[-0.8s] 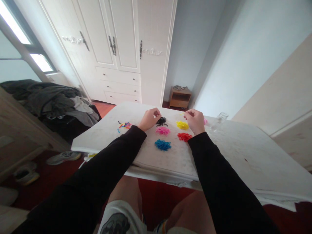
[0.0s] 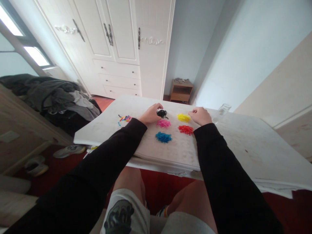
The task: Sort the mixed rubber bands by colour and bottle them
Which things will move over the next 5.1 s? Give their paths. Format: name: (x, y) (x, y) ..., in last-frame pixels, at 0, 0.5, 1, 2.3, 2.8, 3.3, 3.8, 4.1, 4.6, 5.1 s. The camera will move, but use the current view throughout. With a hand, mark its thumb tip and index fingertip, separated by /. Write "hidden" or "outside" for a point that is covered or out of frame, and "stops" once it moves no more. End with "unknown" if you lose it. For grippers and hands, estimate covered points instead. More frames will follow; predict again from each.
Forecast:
red rubber band: hidden hidden hidden hidden hidden (127, 118) (128, 116) (131, 116) (140, 115) (173, 112)
left hand: (159, 117)/(162, 110) (160, 115)/(161, 110) (158, 115)/(162, 111) (156, 109)/(158, 106) (131, 116)/(130, 115) (128, 119)/(127, 119) (129, 116)/(125, 116) (132, 115)/(129, 113) (142, 115)/(141, 113) (173, 113)/(172, 107)
right hand: (190, 114)/(190, 117) (190, 113)/(190, 116) (190, 112)/(190, 115) (189, 112)/(189, 115) (188, 112)/(188, 115) (188, 112)/(188, 115) (187, 112)/(187, 115) (187, 113)/(187, 115) (187, 112)/(186, 114) (175, 113)/(176, 112)

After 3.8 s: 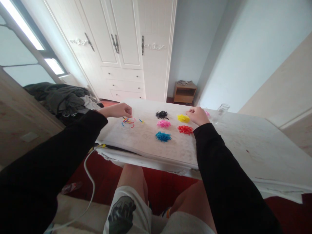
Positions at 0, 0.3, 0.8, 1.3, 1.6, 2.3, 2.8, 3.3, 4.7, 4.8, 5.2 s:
red rubber band: (131, 117) (134, 117) (141, 116) (173, 113) (172, 113) (176, 109) (179, 110) (185, 123) hidden hidden hidden
blue rubber band: hidden hidden hidden (171, 113) (172, 114) (171, 118) (171, 135) stops
pink rubber band: hidden hidden hidden hidden (135, 116) (135, 116) (135, 116) (135, 116) (138, 114) (139, 114) (157, 119)
left hand: (131, 117)/(128, 117) (135, 116)/(132, 114) (143, 116)/(142, 114) (172, 114)/(171, 108) (173, 115)/(173, 109) (171, 119)/(169, 116) (167, 132)/(172, 134) (168, 121)/(168, 123) (138, 117)/(139, 116) (137, 117)/(140, 115) (156, 119)/(154, 119)
right hand: (187, 113)/(187, 116) (187, 113)/(187, 116) (186, 112)/(186, 115) (174, 114)/(175, 112) (173, 114)/(172, 114) (177, 109)/(178, 111) (180, 110)/(181, 110) (185, 123)/(187, 123) (187, 118)/(189, 121) (186, 118)/(189, 121) (184, 118)/(186, 121)

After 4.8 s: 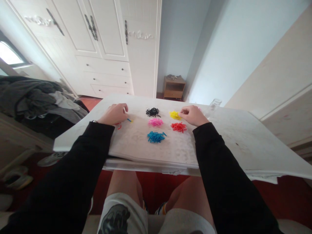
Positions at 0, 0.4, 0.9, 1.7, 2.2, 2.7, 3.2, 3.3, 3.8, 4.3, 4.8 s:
pink rubber band: (126, 112) (147, 118) hidden hidden hidden hidden hidden hidden hidden hidden hidden
blue rubber band: (129, 120) (129, 120) (129, 120) (133, 119) (139, 120) (145, 122) (149, 124) (150, 127) (150, 131) hidden hidden
yellow rubber band: (132, 122) (132, 122) (132, 122) (134, 121) (140, 122) (146, 123) (157, 117) (160, 115) (166, 112) hidden hidden
left hand: (125, 116)/(127, 114) (147, 117)/(144, 117) (133, 113)/(136, 113) (129, 121)/(131, 122) (138, 120)/(138, 121) (145, 121)/(145, 123) (149, 124)/(147, 124) (150, 126)/(148, 126) (151, 131)/(147, 130) (148, 125)/(145, 128) (147, 126)/(142, 129)
right hand: (179, 115)/(182, 118) (177, 115)/(179, 118) (176, 116)/(179, 119) (177, 115)/(180, 118) (173, 116)/(175, 119) (151, 134)/(145, 126) (158, 118)/(156, 122) (161, 116)/(160, 119) (166, 112)/(165, 116) (183, 106)/(182, 112) (181, 109)/(181, 115)

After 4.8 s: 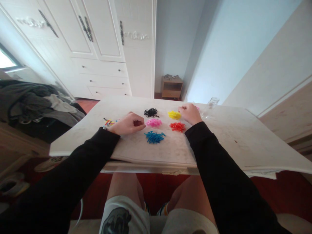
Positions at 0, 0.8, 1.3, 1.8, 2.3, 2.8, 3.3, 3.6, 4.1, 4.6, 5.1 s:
black rubber band: (105, 119) (105, 119) (106, 119) (107, 119) (107, 119) (105, 117) (104, 115) (104, 116) (104, 116) (132, 115) (162, 113)
yellow rubber band: hidden hidden (108, 120) (110, 121) (109, 121) (108, 118) (107, 116) (107, 116) (107, 116) (134, 115) (164, 114)
left hand: (145, 127)/(141, 130) (114, 105)/(112, 109) (104, 120)/(108, 120) (108, 119)/(108, 117) (109, 121)/(108, 118) (106, 120)/(107, 116) (105, 118)/(104, 114) (105, 117)/(104, 114) (106, 118)/(104, 114) (134, 115)/(132, 113) (160, 114)/(162, 113)
right hand: (180, 109)/(180, 115) (179, 109)/(179, 114) (179, 110)/(179, 115) (179, 111)/(179, 116) (179, 112)/(179, 116) (179, 112)/(178, 116) (178, 112)/(178, 116) (178, 112)/(178, 116) (178, 112)/(178, 116) (174, 110)/(176, 114) (165, 115)/(165, 116)

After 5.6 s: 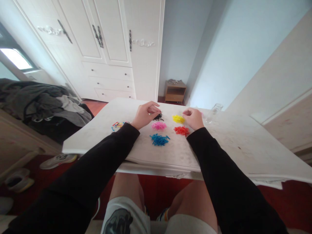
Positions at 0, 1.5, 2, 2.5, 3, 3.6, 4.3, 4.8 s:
left hand: (160, 113)/(159, 108) (156, 117)/(157, 112) (158, 116)/(160, 121) (156, 113)/(155, 120) (161, 118)/(162, 122) (162, 119)/(163, 122) (160, 116)/(158, 122) (159, 115)/(158, 122)
right hand: (183, 115)/(183, 115) (175, 117)/(175, 119) (174, 118)/(175, 120) stops

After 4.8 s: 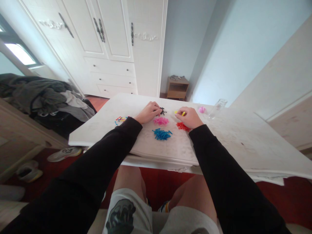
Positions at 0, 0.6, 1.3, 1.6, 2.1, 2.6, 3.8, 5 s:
pink rubber band: hidden hidden (121, 117) (123, 112) (166, 112) (171, 114) (167, 118) hidden
yellow rubber band: hidden hidden (121, 117) (122, 114) (165, 112) (170, 114) (168, 110) (174, 110)
black rubber band: hidden hidden (120, 116) (121, 115) (166, 111) (171, 113) (167, 110) (169, 112)
left hand: (162, 110)/(160, 117) (135, 108)/(135, 109) (123, 118)/(121, 119) (127, 112)/(124, 112) (167, 115)/(164, 111) (172, 118)/(169, 115) (167, 110)/(166, 108) (169, 114)/(168, 110)
right hand: (177, 115)/(179, 118) (176, 115)/(178, 117) (177, 115)/(179, 118) (176, 116)/(179, 118) (175, 114)/(176, 116) (173, 114)/(171, 116) (168, 118)/(167, 120) (177, 110)/(177, 112)

